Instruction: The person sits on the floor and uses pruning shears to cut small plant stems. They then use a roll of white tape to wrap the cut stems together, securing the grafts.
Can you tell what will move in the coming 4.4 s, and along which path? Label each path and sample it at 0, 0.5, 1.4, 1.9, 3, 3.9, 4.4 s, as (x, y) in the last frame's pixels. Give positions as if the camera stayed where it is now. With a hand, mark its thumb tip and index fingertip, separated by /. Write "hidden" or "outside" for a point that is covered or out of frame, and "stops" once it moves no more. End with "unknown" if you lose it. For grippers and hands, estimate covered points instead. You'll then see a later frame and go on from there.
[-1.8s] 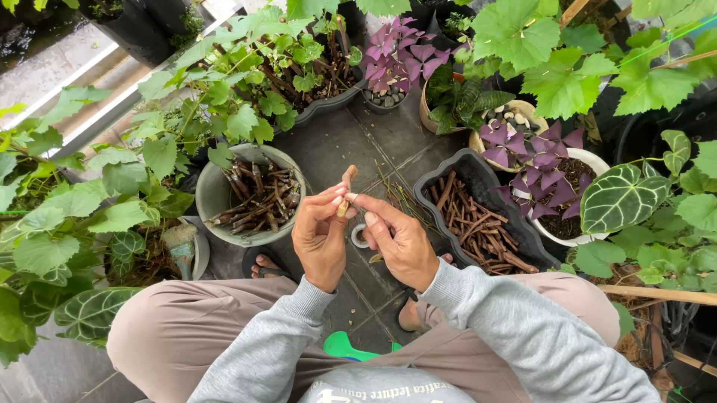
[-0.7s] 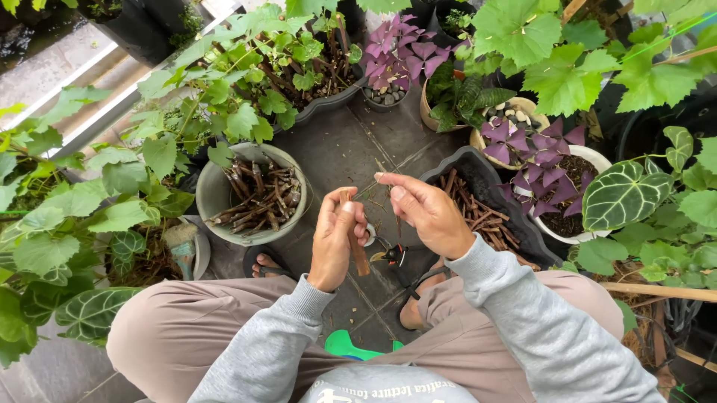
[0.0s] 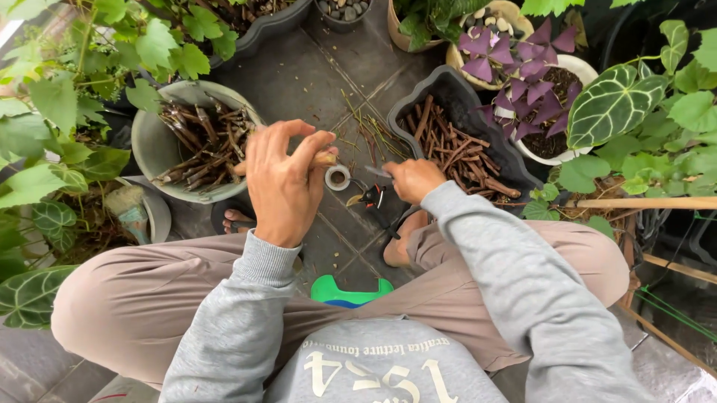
thick brown woody cutting: (294, 162) (305, 157) (298, 142) (312, 122) (291, 143) (317, 157) (309, 152)
black-handled grafting knife: (383, 174) (387, 167) (395, 156) stops
black and orange pruning shears: (374, 200) (374, 200) (374, 200) (374, 200) (389, 165) (390, 180) (390, 178)
thin green stem: hidden hidden hidden hidden (323, 136) (348, 138) (337, 140)
left hand: (337, 146)/(329, 140) (313, 135)/(326, 125) (314, 133)/(320, 127) (328, 148)/(321, 137) (327, 147)/(330, 110) (342, 166)/(353, 141) (335, 160)/(340, 137)
right hand: (397, 181)/(391, 172) (399, 173)/(410, 156) (363, 147)/(367, 146) (325, 177)/(331, 172) (390, 186)/(387, 158) (389, 192)/(389, 174) (393, 189)/(392, 175)

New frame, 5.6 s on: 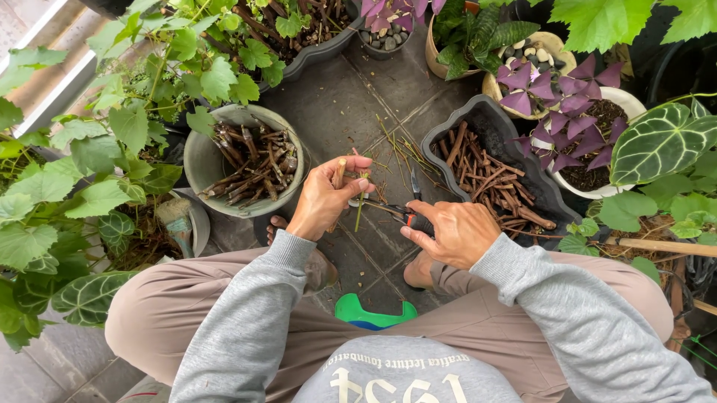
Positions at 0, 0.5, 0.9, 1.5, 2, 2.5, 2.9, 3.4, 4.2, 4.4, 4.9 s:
black-handled grafting knife: (416, 188) (416, 188) (416, 188) (416, 188) (416, 188) (416, 188) (416, 188) (416, 188) (416, 188) (416, 188) (397, 184)
black and orange pruning shears: (408, 216) (410, 215) (406, 215) (416, 209) (421, 209) (421, 209) (418, 210) (414, 217) (400, 227) (379, 241) (379, 241)
thin green stem: (363, 190) (365, 189) (362, 172) (360, 168) (359, 176) hidden hidden hidden (357, 161) (362, 161) (364, 167)
left hand: (366, 184)/(367, 163) (369, 185)/(369, 164) (364, 180)/(363, 158) (362, 175)/(362, 158) (364, 179)/(368, 171) (362, 176)/(368, 175) (361, 180)/(366, 183) (358, 178)/(368, 179) (359, 167)/(359, 158) (365, 173)/(362, 163) (369, 179)/(362, 170)
right hand: (410, 228)/(413, 209) (411, 227)/(415, 207) (404, 227)/(410, 206) (411, 221)/(429, 244) (417, 221)/(409, 216) (417, 221)/(410, 214) (415, 222)/(411, 214) (412, 231)/(414, 217) (393, 246)/(397, 214) (400, 213)/(412, 201) (403, 197)/(411, 187)

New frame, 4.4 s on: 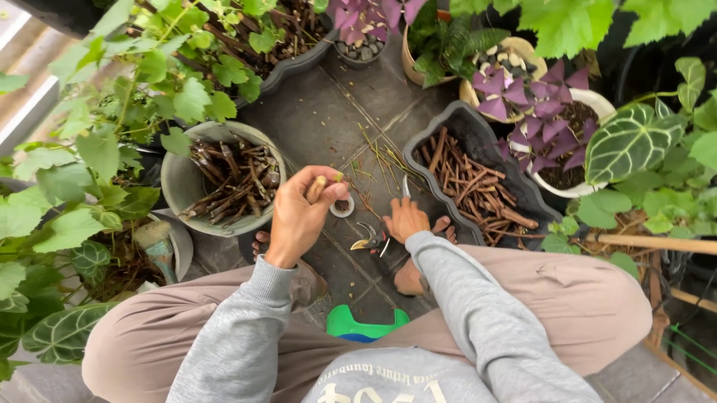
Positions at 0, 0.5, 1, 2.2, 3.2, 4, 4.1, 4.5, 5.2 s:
thick brown woody cutting: (315, 189) (314, 195) (323, 205) (327, 206) (327, 207) (331, 207) (332, 206) (328, 209) (325, 211)
black-handled grafting knife: (406, 191) (381, 197) (312, 212) (304, 229) (312, 227) (314, 227) (315, 227) (316, 226) (345, 197)
thin green stem: (338, 177) (341, 183) (352, 205) (357, 202) (357, 202) (359, 203) (359, 203) (358, 202) (353, 193)
left hand: (343, 188)/(339, 178) (347, 194)/(339, 186) (360, 209)/(354, 198) (364, 210)/(358, 199) (359, 202)/(359, 196) (365, 206)/(363, 201) (364, 206)/(362, 201) (361, 203)/(357, 200) (349, 196)/(359, 194)
right hand: (385, 220)/(396, 207) (387, 204)/(394, 194) (374, 192)/(367, 191) (369, 197)/(363, 197) (368, 197)/(361, 196) (368, 200)/(360, 199) (368, 200)/(360, 199) (366, 200)/(359, 195) (387, 184)/(376, 178)

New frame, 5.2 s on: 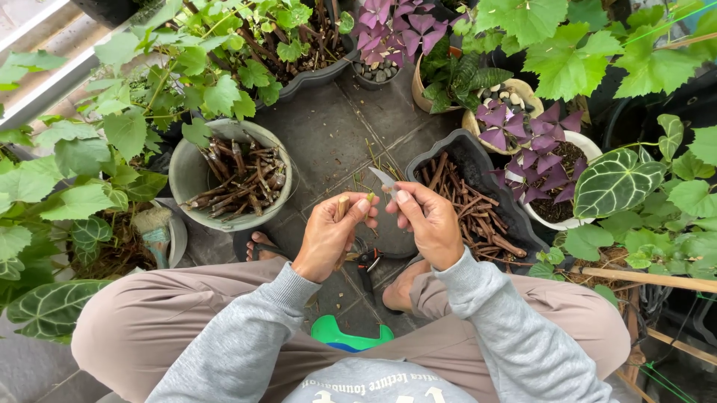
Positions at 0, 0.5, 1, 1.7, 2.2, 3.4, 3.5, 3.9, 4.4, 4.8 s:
thick brown woody cutting: (341, 214) (344, 212) (335, 211) (340, 212) (324, 209) (339, 222) (341, 226) (331, 215) (332, 215) (338, 219)
black-handled grafting knife: (393, 191) (390, 199) (385, 191) (377, 199) (422, 164) (373, 207) (376, 202) (390, 184) (373, 206) (370, 209)
thin green stem: (370, 199) (373, 203) (363, 195) (359, 201) (354, 194) (365, 206) (368, 214) (364, 205) stops
left hand: (366, 202)/(374, 201) (374, 211)/(373, 207) (359, 201)/(370, 202) (364, 202)/(367, 211) (359, 202)/(359, 198) (362, 212)/(361, 217) (374, 219)/(370, 222) (366, 214)/(363, 208) (369, 211)/(358, 209) (372, 212)/(358, 212)
right hand: (403, 196)/(391, 189) (382, 201)/(379, 198) (393, 197)/(385, 185) (382, 205)/(382, 191) (429, 175)/(426, 163) (378, 210)/(370, 191) (393, 186)/(390, 177) (399, 190)/(380, 185) (384, 211)/(367, 197) (383, 213)/(367, 201)

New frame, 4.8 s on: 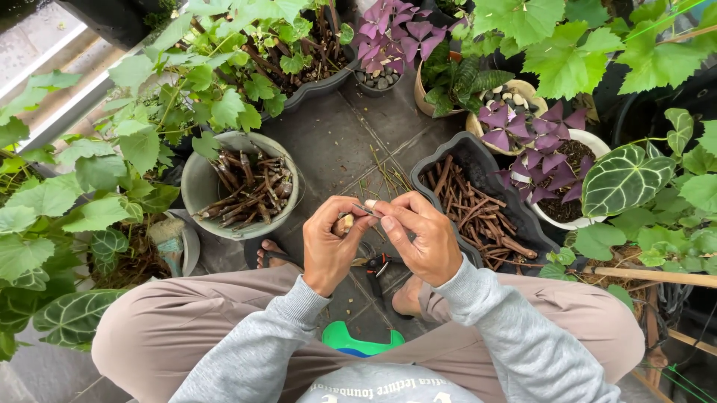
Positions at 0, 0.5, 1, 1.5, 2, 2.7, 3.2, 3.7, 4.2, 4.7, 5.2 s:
thick brown woody cutting: (343, 225) (349, 235) (340, 222) (350, 240) (354, 238) (355, 238) (357, 238) (354, 237) stops
black-handled grafting knife: (374, 214) (377, 206) (381, 199) (402, 188) (387, 204) (384, 210) (383, 213) (390, 199) (385, 212) (381, 214) (377, 216)
thin green stem: (367, 214) (384, 229) (370, 207) (366, 203) (371, 207) (374, 213) (374, 215) (370, 208) (364, 202) (365, 209) (365, 216)
left hand: (377, 217)/(363, 218) (390, 235)/(382, 235) (367, 210)/(371, 206) (361, 207)/(368, 202) (367, 211)/(370, 201) (373, 214)/(370, 209) (375, 220)/(368, 215) (369, 214)/(370, 201) (359, 204)/(363, 195) stops
right hand: (386, 218)/(371, 206) (416, 189)/(410, 181) (396, 203)/(383, 196) (408, 194)/(395, 201) (389, 205)/(382, 203) (386, 211)/(379, 208) (384, 214)/(373, 211) (403, 199)/(389, 203) (386, 211)/(388, 215) (383, 212)/(386, 218) (382, 215)/(385, 225)

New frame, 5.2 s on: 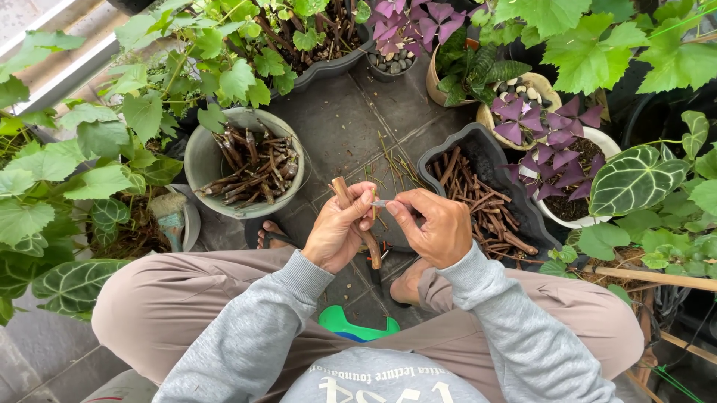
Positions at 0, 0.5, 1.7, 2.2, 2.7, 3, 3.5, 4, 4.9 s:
thick brown woody cutting: (357, 221) (357, 222) (361, 237) (364, 239) stops
thin green stem: (373, 205) (373, 204) (391, 210) (386, 198) (387, 197) (388, 205) (387, 206) (385, 207) (397, 207)
left hand: (370, 192)/(372, 188) (368, 191)/(371, 187) (381, 210)/(385, 204) (379, 207)/(383, 199) (381, 209)/(377, 209) (383, 213)/(377, 211) (384, 215)/(378, 211) (380, 214)/(379, 208) (389, 221)/(388, 213)
right hand: (393, 204)/(395, 214) (394, 209)/(399, 222) (403, 204)/(406, 204) (410, 207)/(395, 175) (400, 211)/(389, 176) (402, 208)/(385, 185) (405, 209)/(385, 187) (406, 200)/(387, 186) (399, 196)/(400, 197)

